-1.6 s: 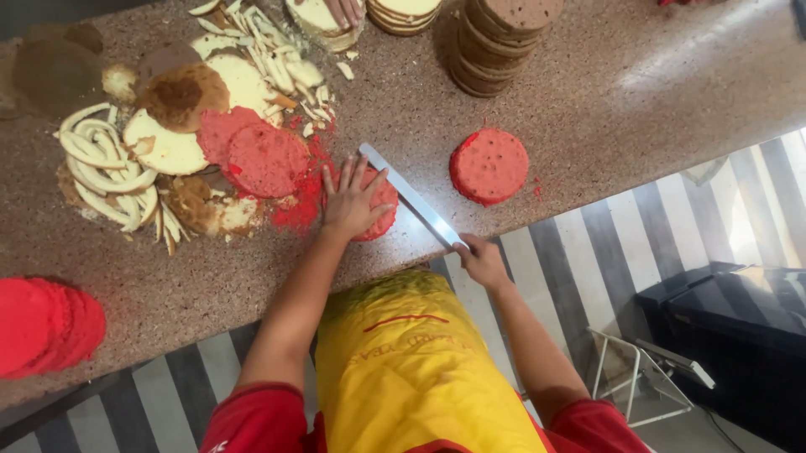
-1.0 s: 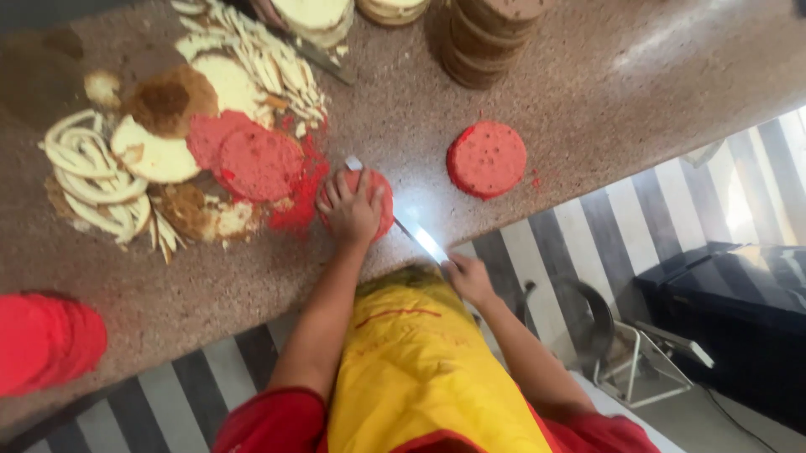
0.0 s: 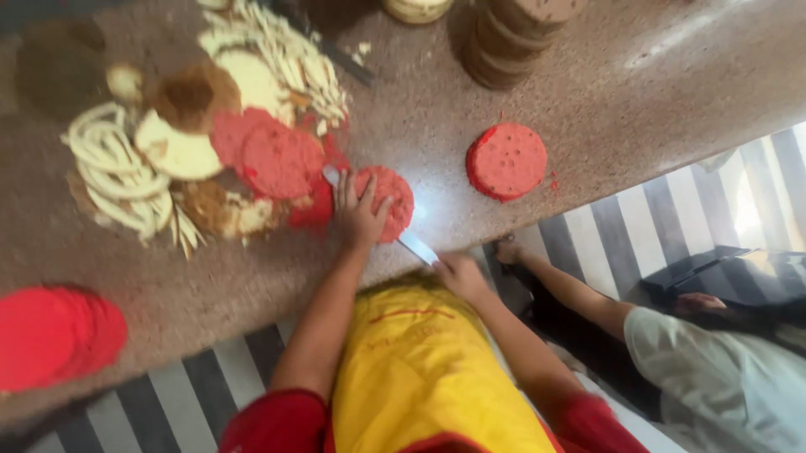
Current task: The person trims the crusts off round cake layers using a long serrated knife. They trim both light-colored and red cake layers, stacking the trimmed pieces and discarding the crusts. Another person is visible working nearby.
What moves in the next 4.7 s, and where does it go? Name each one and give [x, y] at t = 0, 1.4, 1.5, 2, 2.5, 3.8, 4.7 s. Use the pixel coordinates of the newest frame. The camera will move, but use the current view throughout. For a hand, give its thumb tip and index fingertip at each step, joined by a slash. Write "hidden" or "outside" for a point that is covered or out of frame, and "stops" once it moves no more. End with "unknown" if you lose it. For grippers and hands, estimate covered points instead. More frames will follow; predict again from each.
long serrated knife with wooden handle: [407, 239] [432, 221] [434, 236] [407, 222] [396, 228] [435, 232] [434, 250]
round red cake: [379, 204] [376, 206] [372, 207] [373, 198] [384, 196] [382, 211] [399, 201]
left hand: [389, 195]/[371, 171] [399, 204]/[397, 172] [397, 202]/[392, 173] [383, 178]/[362, 165] [399, 190]/[384, 166] [403, 191]/[387, 173] [406, 187]/[396, 167]
right hand: [436, 264]/[433, 260] [460, 256]/[461, 255] [463, 277]/[461, 276] [431, 250]/[428, 243] [425, 249]/[424, 241] [466, 265]/[463, 261] [464, 272]/[464, 266]

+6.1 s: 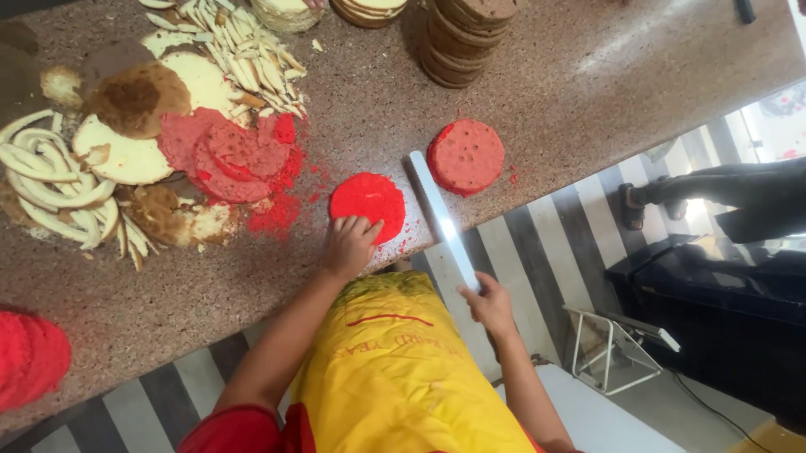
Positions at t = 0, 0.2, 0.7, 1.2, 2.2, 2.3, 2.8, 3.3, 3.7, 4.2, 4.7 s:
long serrated knife with wooden handle: [451, 235] [436, 240] [430, 237] [383, 240] [338, 209] [333, 203] [342, 238] [478, 231] [514, 223] [453, 202] [461, 211]
round red cake: [368, 209] [369, 208] [376, 207] [206, 226] outside outside stops
round red cake: [466, 157] [466, 157] [466, 157] [466, 157] [466, 157] [466, 157] [466, 157] [466, 157] [434, 167] [389, 197] [392, 199]
left hand: [372, 243]/[381, 220] [383, 250]/[374, 222] [376, 200]/[351, 188] [187, 270]/[162, 257] outside [57, 297]/[24, 286] [27, 316]/outside [419, 182]/[400, 166] [437, 169]/[405, 151] [422, 195]/[411, 157] [424, 194]/[412, 162]
right hand: [463, 285]/[467, 276] [455, 292]/[453, 284] [460, 283]/[447, 281] [416, 247]/[410, 240] [377, 236]/[372, 225] [371, 239]/[369, 229] [373, 280]/[372, 269] [472, 295]/[472, 282] [513, 277]/[527, 261] [488, 235]/[482, 227] [495, 245]/[491, 231]

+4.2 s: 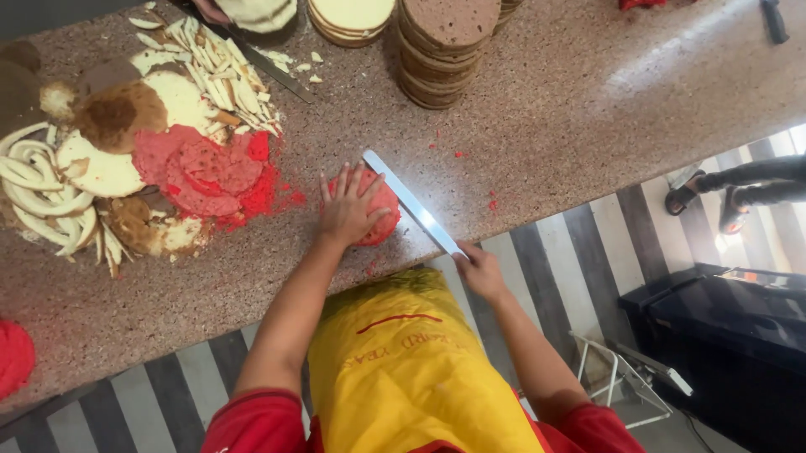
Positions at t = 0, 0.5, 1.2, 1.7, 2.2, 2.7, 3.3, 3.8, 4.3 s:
long serrated knife with wooden handle: [426, 218] [434, 228] [403, 226] [387, 247] [322, 250] [413, 230] [395, 221] [397, 225] [372, 245]
crumbled red cake crust: hidden hidden hidden hidden [355, 198] [240, 164] [217, 156] stops
left hand: [389, 209]/[381, 172] [392, 208]/[384, 176] [373, 206]/[357, 177] [375, 204]/[353, 178] [399, 221]/[388, 175] [284, 184]/[277, 161] [371, 193]/[354, 173] [359, 202]/[347, 174] [363, 194]/[343, 170]
right hand: [455, 254]/[453, 246] [462, 265]/[461, 251] [432, 257]/[430, 249] [419, 277]/[418, 265] [370, 273]/[366, 259] [435, 252]/[432, 247] [419, 255]/[420, 255] [428, 257]/[427, 245] [404, 273]/[403, 269]

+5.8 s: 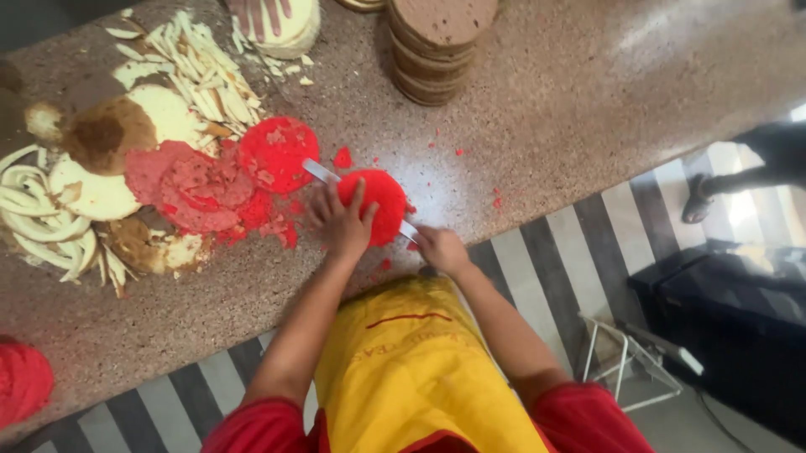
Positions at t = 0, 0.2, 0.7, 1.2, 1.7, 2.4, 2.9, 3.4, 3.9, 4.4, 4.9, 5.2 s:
long serrated knife with wooden handle: [392, 220] [405, 244] [351, 245] [412, 243] [448, 233] [436, 225] [416, 216] [336, 226] [382, 221] [484, 239] [479, 153] [480, 155]
round red cake: [369, 208] [368, 211] [371, 208] [371, 209] [361, 201] [362, 190] [203, 209] outside [82, 368] [99, 357] stops
stack of cream-colored cake layers: [280, 21] [280, 21] [280, 21] [280, 21] [280, 21] [280, 21] [280, 21] [280, 21] [280, 21] [280, 21] [375, 105] [377, 108]
left hand: [377, 206]/[361, 179] [376, 203]/[358, 179] [376, 195]/[357, 172] [283, 148]/[272, 152] [377, 233]/[378, 226] [354, 181]/[327, 159] [197, 217]/[160, 199] outside [77, 389]/[81, 363] [224, 278]/[222, 270] [355, 115]/[352, 111] [357, 113]/[356, 110]
right hand: [415, 235]/[412, 227] [437, 269]/[436, 260] [397, 267]/[397, 261] [451, 287]/[453, 281] [468, 283]/[474, 268] [465, 253]/[454, 247] [467, 224]/[456, 214] [376, 212]/[365, 211] [425, 235]/[420, 227] [501, 283]/[502, 268] [464, 158]/[470, 145] [399, 103]/[396, 104]

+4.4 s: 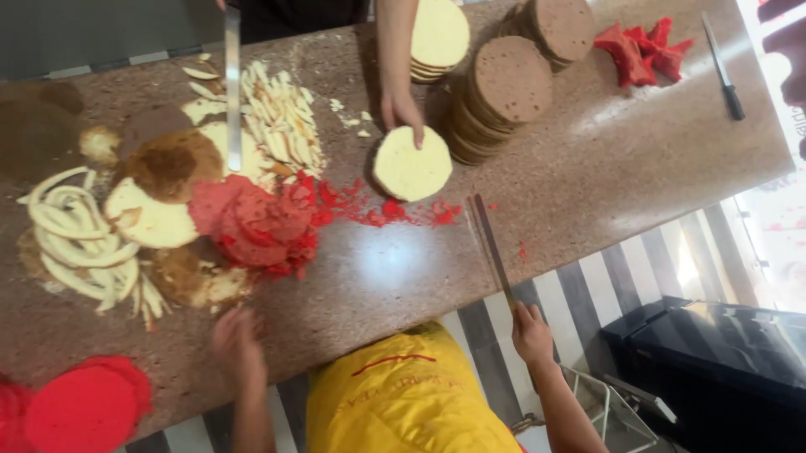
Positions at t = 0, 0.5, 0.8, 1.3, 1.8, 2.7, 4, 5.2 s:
long serrated knife with wooden handle: [501, 274] [501, 196] [501, 198] [501, 198] [501, 198] [501, 198] [448, 303] [418, 277]
stack of cream-colored cake layers: [412, 164] [397, 153] [397, 160] [404, 238] [369, 261] [368, 261] [352, 253] [351, 259]
left hand: [244, 315]/[240, 307] [385, 159]/[378, 154] [387, 157]/[382, 153] [396, 245]/[374, 237] [346, 266]/[322, 265] [366, 275]/[338, 257] [391, 238]/[372, 215] [391, 247]/[373, 223]
right hand: [515, 316]/[515, 302] [481, 201]/[485, 190] [427, 150]/[418, 150] [431, 227]/[432, 214] [400, 249]/[398, 236] [398, 269]/[394, 261] [477, 362]/[471, 333] [441, 321]/[437, 300]

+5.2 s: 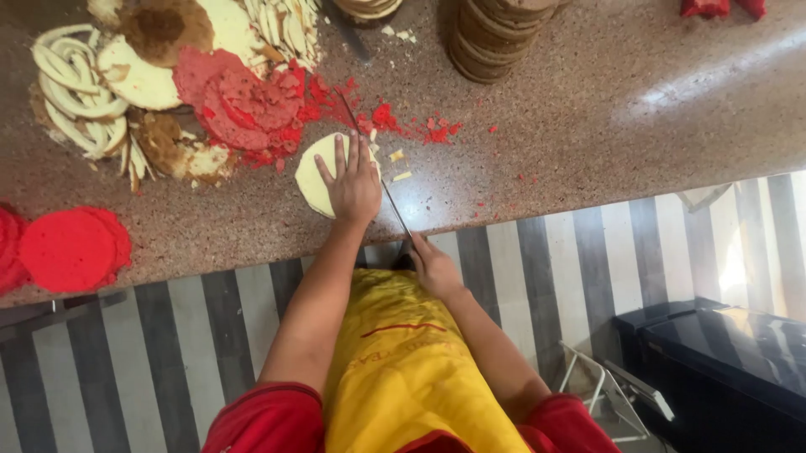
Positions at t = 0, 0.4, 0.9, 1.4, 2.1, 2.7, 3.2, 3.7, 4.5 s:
long serrated knife with wooden handle: [389, 195] [432, 220] [425, 219] [421, 200] [439, 227] [416, 208] [407, 197] [435, 204] [394, 139]
stack of cream-colored cake layers: [335, 175] [345, 178] [346, 168] [343, 167] [342, 176] [339, 161] stops
left hand: [373, 165]/[359, 138] [345, 192]/[313, 179] [381, 153]/[363, 127] [375, 151]/[360, 127] [342, 193]/[320, 186] [371, 146]/[356, 123] [371, 144]/[355, 119] [338, 153]/[304, 136] [329, 174]/[308, 160]
right hand: [413, 254]/[412, 231] [459, 284]/[459, 261] [452, 275]/[452, 250] [464, 258]/[460, 236] [484, 278]/[481, 258] [459, 281]/[455, 254] [441, 257]/[436, 231] [457, 246]/[456, 225] [380, 158]/[373, 149]

